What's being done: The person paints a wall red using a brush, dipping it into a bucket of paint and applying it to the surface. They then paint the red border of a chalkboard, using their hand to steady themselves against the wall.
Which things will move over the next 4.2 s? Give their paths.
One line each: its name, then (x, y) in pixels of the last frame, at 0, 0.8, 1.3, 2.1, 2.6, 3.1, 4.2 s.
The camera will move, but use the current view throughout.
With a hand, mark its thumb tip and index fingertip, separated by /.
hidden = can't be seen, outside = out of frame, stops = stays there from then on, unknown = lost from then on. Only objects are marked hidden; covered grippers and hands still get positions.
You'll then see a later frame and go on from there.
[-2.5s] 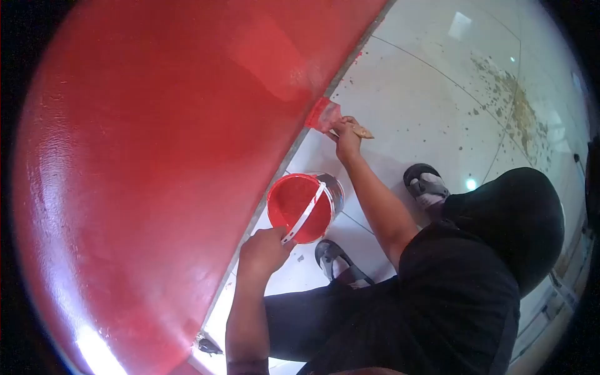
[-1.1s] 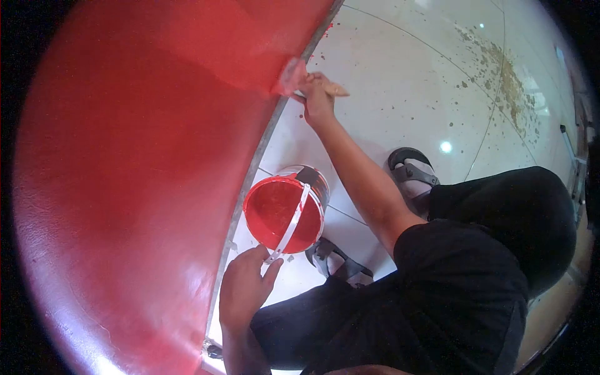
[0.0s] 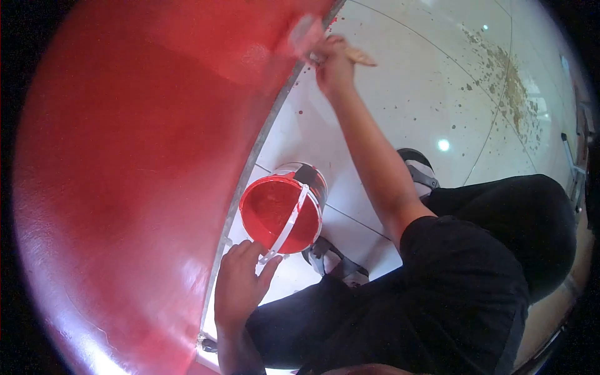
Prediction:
wide paintbrush with wooden handle: (322, 45) (329, 55) outside outside (311, 101) (202, 54) (250, 59)
red paint bucket with white handle: (283, 210) (284, 211) (281, 216) (273, 233) (279, 232) (279, 241) (279, 235)
left hand: (279, 260)/(267, 256) (280, 259)/(267, 256) (279, 262)/(269, 258) (280, 273)/(265, 264) (279, 280)/(270, 272) (285, 285)/(272, 282) (277, 281)/(271, 273)
right hand: (320, 42)/(329, 39) (327, 57)/(336, 52) outside unknown

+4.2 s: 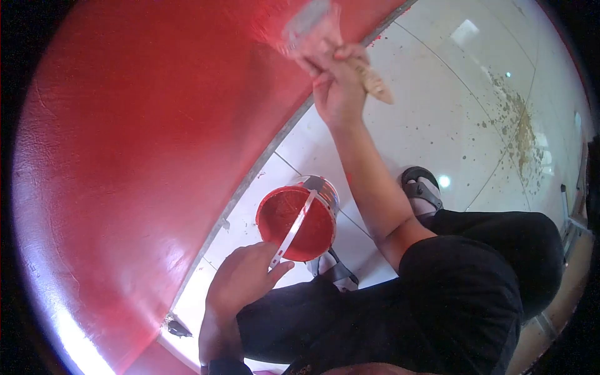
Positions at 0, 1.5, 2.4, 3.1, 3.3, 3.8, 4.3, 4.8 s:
wide paintbrush with wooden handle: (324, 45) (325, 112) (321, 111) (315, 63) (309, 93) hidden hidden outside
left hand: (286, 265)/(279, 256) (276, 259)/(267, 257) (283, 260)/(267, 261) (287, 264)/(274, 251) (291, 274)/(279, 263) (315, 279)/(301, 258) (332, 277)/(309, 263) (326, 247)/(302, 239)
right hand: (329, 55)/(347, 53) (325, 115)/(336, 117) (319, 114)/(326, 113) (330, 53)/(326, 60) (325, 82)/(319, 83) unknown

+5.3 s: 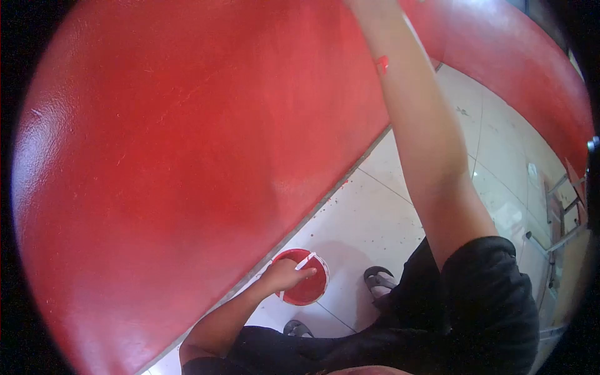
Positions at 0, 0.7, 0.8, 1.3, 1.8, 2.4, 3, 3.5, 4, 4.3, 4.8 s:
wide paintbrush with wooden handle: (317, 182) (303, 213) (289, 238) (285, 262) (299, 245) (358, 29) outside outside outside outside outside
left hand: (314, 271)/(301, 278) (327, 311)/(308, 290) (329, 314)/(310, 286) (323, 328)/(317, 298) (316, 328)/(312, 308) (149, 133)/(141, 132) (171, 3)/outside (182, 2)/outside stops
right hand: outside (312, 213)/(309, 207) (300, 240)/(295, 236) (289, 265)/(289, 265) (307, 253)/(302, 251) (383, 34)/(387, 33) outside outside outside outside outside

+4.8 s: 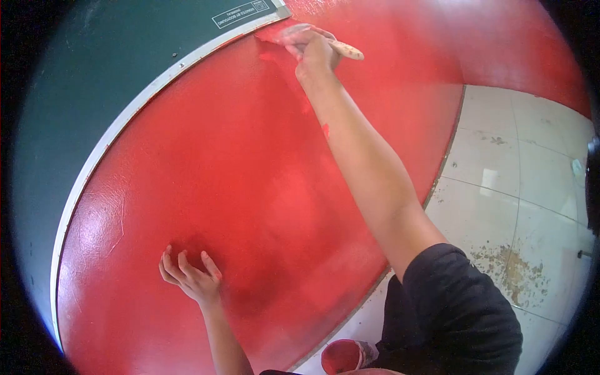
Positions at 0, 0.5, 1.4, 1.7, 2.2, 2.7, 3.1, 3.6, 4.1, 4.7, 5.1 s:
wide paintbrush with wooden handle: (305, 39) (300, 55) (339, 109) (314, 62) (341, 67) (371, 145) (306, 42) (284, 55) (281, 76) (286, 50) (287, 53)
right hand: (299, 34)/(313, 28) (294, 48)/(303, 41) (335, 94)/(331, 98) (318, 50)/(319, 51) (334, 51)/(330, 58) (368, 139)/(373, 142) (302, 36)/(304, 30) (282, 52)/(288, 46) (280, 75)/(285, 66) (288, 42)/(284, 40) (283, 46)/(289, 39)

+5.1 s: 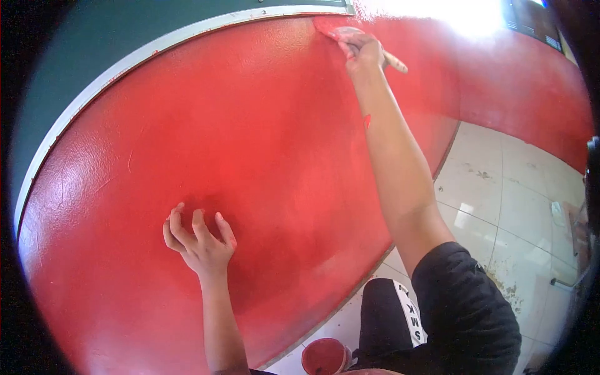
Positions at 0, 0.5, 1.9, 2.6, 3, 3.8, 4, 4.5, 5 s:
wide paintbrush with wooden handle: (356, 43) (371, 109) (375, 204) (381, 214) (367, 151) (366, 250) (367, 280) (380, 236) (379, 262)
left hand: (213, 216)/(198, 210) (210, 219)/(194, 214) (213, 222)/(198, 217) (221, 215)/(204, 209) (220, 214)/(201, 210) (225, 212)/(204, 209) (224, 211)/(206, 208) (218, 209)/(192, 199) (220, 208)/(180, 201)
right hand: (357, 36)/(360, 33) (379, 98)/(370, 111) (385, 188)/(389, 183) (387, 202)/(388, 202) (375, 149)/(377, 159) (373, 248)/(373, 249) (372, 276)/(372, 275) (382, 244)/(386, 245) (381, 261)/(383, 260)

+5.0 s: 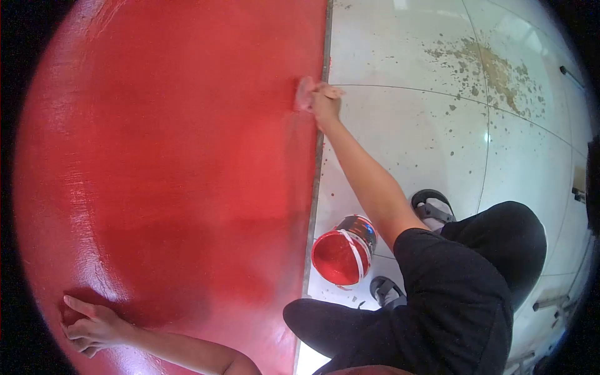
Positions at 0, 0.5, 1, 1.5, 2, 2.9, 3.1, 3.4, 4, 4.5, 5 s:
wide paintbrush with wooden handle: (312, 94) (332, 118) (188, 54) (332, 156) (313, 268) (331, 253) (326, 250) (272, 217) hidden hidden hidden
left hand: (68, 291)/(65, 320) (70, 292)/(68, 324) (69, 292)/(65, 321) (67, 290)/(65, 328) (75, 306)/(74, 331) (73, 310)/(69, 334) (74, 316)/(72, 337) unknown
right hand: (315, 92)/(316, 88) (330, 117)/(333, 113) (200, 72)/(205, 76) (338, 155)/(337, 151) (324, 268)/(323, 267) (341, 252)/(335, 254) (336, 246)/(332, 243) (285, 214)/(287, 200) unknown

